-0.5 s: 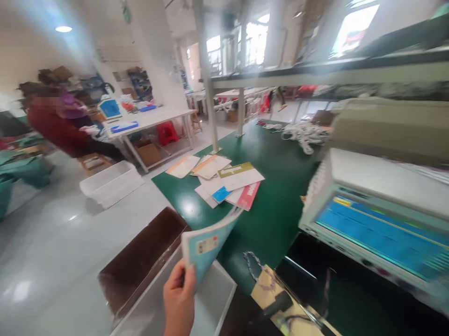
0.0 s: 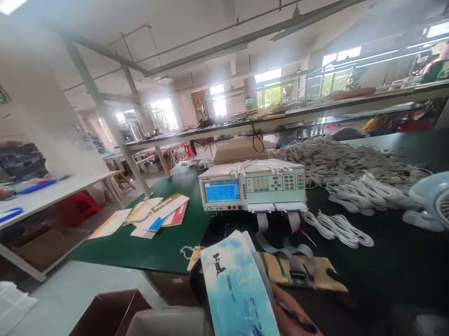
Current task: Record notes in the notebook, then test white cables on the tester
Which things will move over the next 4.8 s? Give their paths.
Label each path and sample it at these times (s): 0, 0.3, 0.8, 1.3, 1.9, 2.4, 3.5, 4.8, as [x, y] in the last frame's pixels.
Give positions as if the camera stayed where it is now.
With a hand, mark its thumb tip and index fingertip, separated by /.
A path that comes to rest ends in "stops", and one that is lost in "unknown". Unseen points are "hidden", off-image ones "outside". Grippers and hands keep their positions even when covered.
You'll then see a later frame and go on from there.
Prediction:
light blue picture-cover notebook: [154, 245] [158, 243] [164, 237] [167, 241] [163, 243] [161, 244] [158, 243] [158, 249]
black pen: hidden hidden [194, 221] [193, 220] [191, 225] [190, 229] [188, 216] [215, 232]
wooden test fixture board: [281, 268] [281, 268] [281, 268] [281, 268] [281, 268] [281, 268] [281, 268] [230, 260]

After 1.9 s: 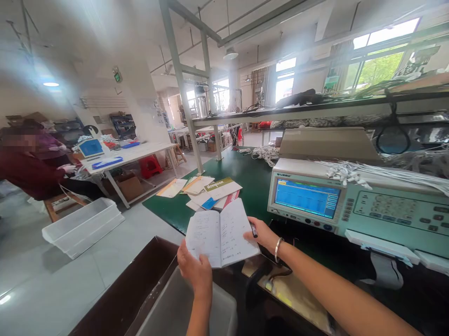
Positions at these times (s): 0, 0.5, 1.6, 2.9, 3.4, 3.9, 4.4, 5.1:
light blue picture-cover notebook: [220, 236] [219, 237] [214, 233] [213, 240] [213, 240] [213, 240] [207, 235] [204, 236]
black pen: [253, 230] [251, 234] [248, 216] [304, 265] [268, 269] [275, 256] [235, 219] [233, 219]
wooden test fixture board: [288, 294] [288, 294] [288, 294] [307, 304] [309, 319] [295, 293] [272, 283] [272, 283]
left hand: [202, 250]/[188, 238] [204, 251]/[191, 238] [225, 245]/[221, 233] [257, 271]/[264, 266] [250, 264]/[255, 261] [256, 247]/[263, 246] [228, 257]/[226, 246] [223, 252]/[226, 242]
right hand: [243, 234]/[241, 222] [244, 238]/[240, 224] [240, 216]/[240, 204] [283, 250]/[276, 256] [259, 261]/[256, 253] [270, 247]/[264, 241] [222, 216]/[227, 224] [216, 219]/[219, 223]

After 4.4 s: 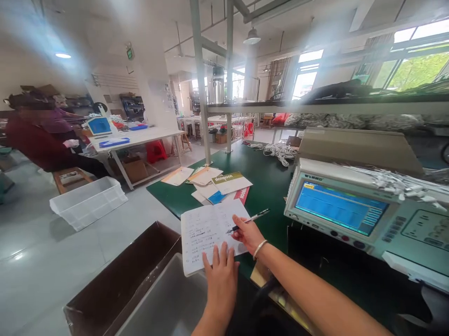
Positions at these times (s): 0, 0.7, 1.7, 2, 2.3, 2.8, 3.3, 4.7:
right hand: [233, 216]/[238, 225] [226, 218]/[228, 222] [228, 223]/[234, 225] [225, 236]/[230, 236] stops

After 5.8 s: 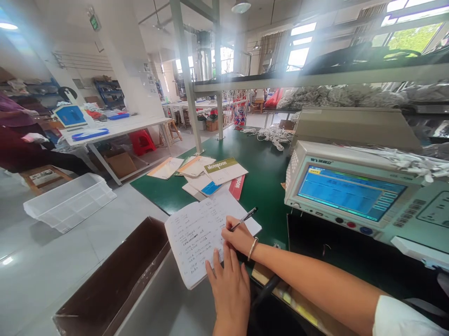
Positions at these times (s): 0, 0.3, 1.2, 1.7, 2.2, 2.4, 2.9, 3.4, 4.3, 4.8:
black pen: [242, 220] [241, 221] [247, 214] [246, 215] [250, 213] [250, 220] [247, 217] [245, 219] stops
right hand: [227, 231]/[230, 232] [227, 231]/[229, 232] [225, 225]/[230, 225] [230, 228]/[235, 229] [228, 221]/[233, 225] [226, 220]/[230, 223] [229, 229]/[234, 231] stops

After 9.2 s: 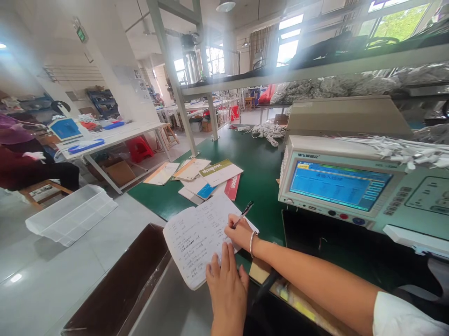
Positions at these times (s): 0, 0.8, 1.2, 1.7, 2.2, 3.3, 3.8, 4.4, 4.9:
light blue picture-cover notebook: [208, 238] [205, 241] [205, 240] [204, 239] [204, 239] hidden [219, 237] [182, 169] [184, 169]
black pen: [242, 216] [248, 213] [246, 215] [247, 214] [247, 214] [251, 221] stops
white notebook with blue band: [200, 189] [200, 189] [200, 189] [200, 189] [200, 189] [200, 189] [200, 189] [200, 189] [211, 192]
left hand: [237, 264]/[231, 244] [227, 264]/[235, 241] [229, 261]/[235, 240] stops
right hand: [230, 228]/[232, 229] [232, 228]/[236, 228] [232, 229]/[236, 229] [233, 227]/[237, 227] [234, 227]/[237, 227] [238, 208]/[236, 213] [236, 208]/[234, 210] [237, 206]/[236, 209] [238, 204]/[236, 208]

